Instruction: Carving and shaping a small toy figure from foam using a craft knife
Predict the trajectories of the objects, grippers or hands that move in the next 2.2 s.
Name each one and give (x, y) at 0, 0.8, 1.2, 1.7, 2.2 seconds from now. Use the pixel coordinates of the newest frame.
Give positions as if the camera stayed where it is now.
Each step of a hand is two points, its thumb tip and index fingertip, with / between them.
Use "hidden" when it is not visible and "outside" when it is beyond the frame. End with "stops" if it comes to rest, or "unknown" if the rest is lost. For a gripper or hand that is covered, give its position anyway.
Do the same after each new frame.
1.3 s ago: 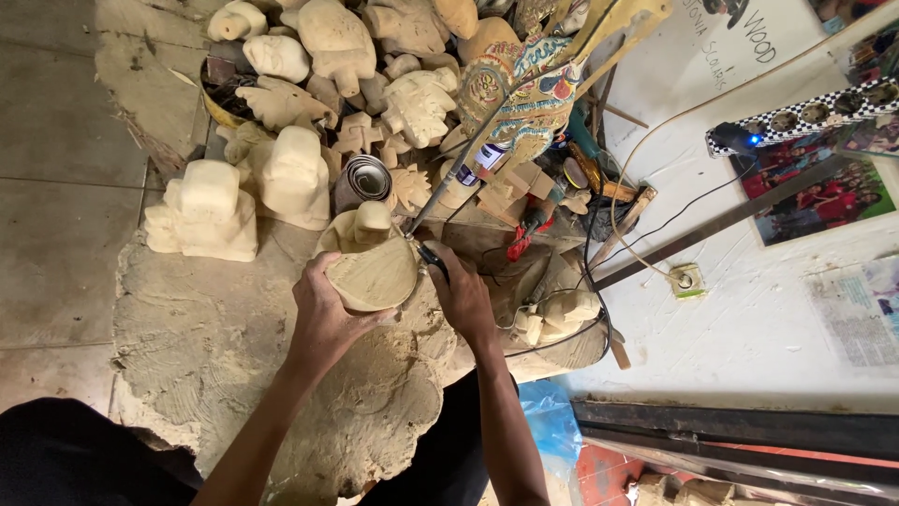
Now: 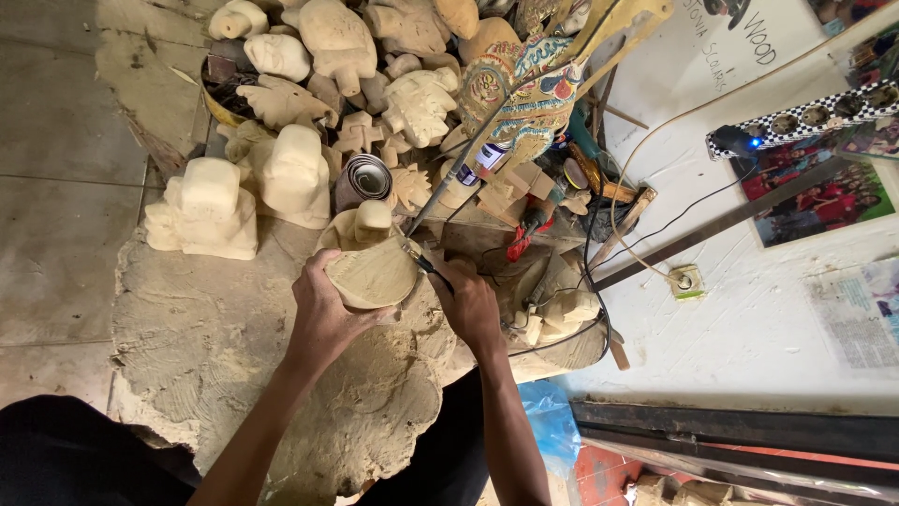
right hand: (430, 277)/(427, 267) (440, 272)/(435, 246) (431, 273)/(425, 263) (431, 267)/(425, 256) (428, 266)/(425, 253)

